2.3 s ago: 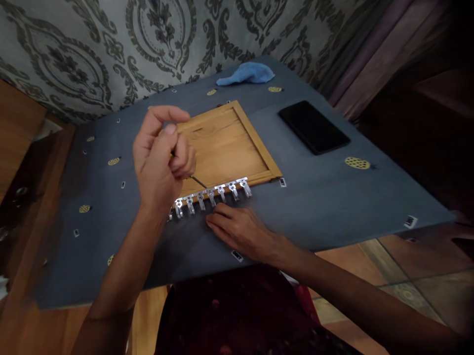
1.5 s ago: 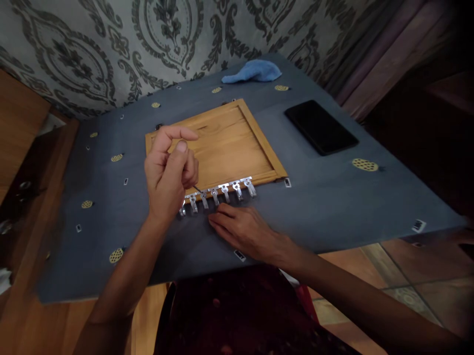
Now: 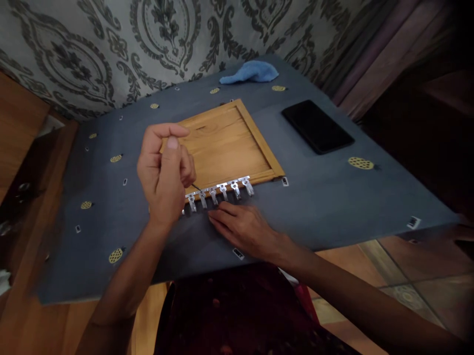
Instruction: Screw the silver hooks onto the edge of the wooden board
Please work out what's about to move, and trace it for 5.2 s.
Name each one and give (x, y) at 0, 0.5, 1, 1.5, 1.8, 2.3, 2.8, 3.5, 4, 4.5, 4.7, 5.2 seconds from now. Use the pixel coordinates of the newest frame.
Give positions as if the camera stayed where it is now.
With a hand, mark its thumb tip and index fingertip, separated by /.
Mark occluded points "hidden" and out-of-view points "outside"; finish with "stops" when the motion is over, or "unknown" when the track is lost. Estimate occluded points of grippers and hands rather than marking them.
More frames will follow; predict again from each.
yellow and black screwdriver: (193, 183) (207, 185) (210, 184) (211, 180) (208, 166) (210, 180) (189, 164) (149, 174) (145, 182) (147, 184) stops
left hand: (182, 129)/(187, 139) (207, 131)/(211, 138) (211, 132)/(214, 139) (226, 145)/(233, 150) (227, 165)/(229, 154) (211, 152)/(211, 153) (196, 146)/(200, 145) (157, 158)/(143, 162) (137, 163)/(141, 176) (134, 164)/(138, 179) (134, 166)/(138, 180) (140, 166)/(145, 180)
right hand: (211, 218)/(210, 218) (213, 214)/(211, 215) (213, 215)/(211, 216) (214, 214)/(211, 213) (215, 214)/(211, 214) (216, 215)/(211, 213) (213, 218)/(211, 217) (168, 273)/(170, 275) (152, 272)/(153, 279) (154, 274)/(162, 281) (153, 272)/(163, 278) (152, 270)/(164, 276)

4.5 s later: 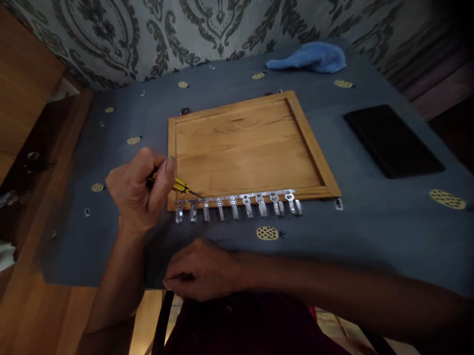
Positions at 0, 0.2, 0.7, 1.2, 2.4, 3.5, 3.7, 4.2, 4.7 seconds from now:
yellow and black screwdriver: (178, 184) (179, 184) (181, 187) (172, 186) (170, 190) (152, 173) (160, 166) (192, 174) (193, 174)
left hand: (167, 158)/(166, 176) (167, 160)/(166, 177) (174, 162)/(174, 178) (163, 159)/(162, 178) (169, 164)/(165, 182) (145, 145)/(143, 164) (146, 143)/(144, 162) (175, 154)/(177, 161) (180, 174)/(182, 171)
right hand: (168, 284)/(176, 293) (166, 282)/(178, 292) (166, 280)/(180, 290) (166, 280)/(183, 287) (166, 280)/(188, 285) (168, 278)/(184, 286) (169, 277)/(179, 283) (168, 276)/(176, 276) (168, 279)/(175, 276)

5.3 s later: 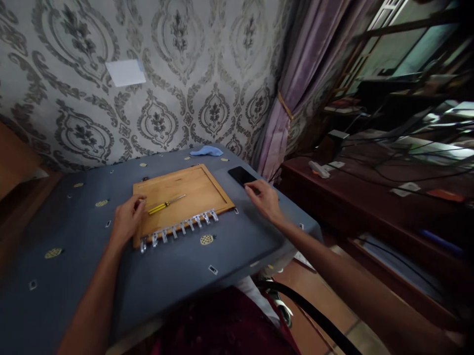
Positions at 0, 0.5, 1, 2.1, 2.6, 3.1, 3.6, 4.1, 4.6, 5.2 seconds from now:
black smartphone: (244, 178) (244, 178) (244, 184) (237, 189) (169, 216) (168, 213) (174, 218) (182, 209) (185, 205) (185, 205)
left hand: (145, 201)/(147, 200) (145, 201)/(149, 199) (148, 201)/(155, 200) (175, 196)/(179, 195) (139, 191)/(170, 189) (134, 183)/(167, 175) (139, 190)/(169, 181) (143, 197)/(146, 189) (176, 216)/(179, 199) (178, 215)/(180, 199)
right hand: (246, 187)/(242, 187) (244, 187)/(252, 177) (244, 194)/(253, 181) (242, 193)/(241, 188) (170, 228)/(179, 208) (176, 199)/(149, 222) (178, 205)/(158, 223) (188, 196)/(170, 208) (190, 195)/(182, 196) (189, 194)/(180, 197)

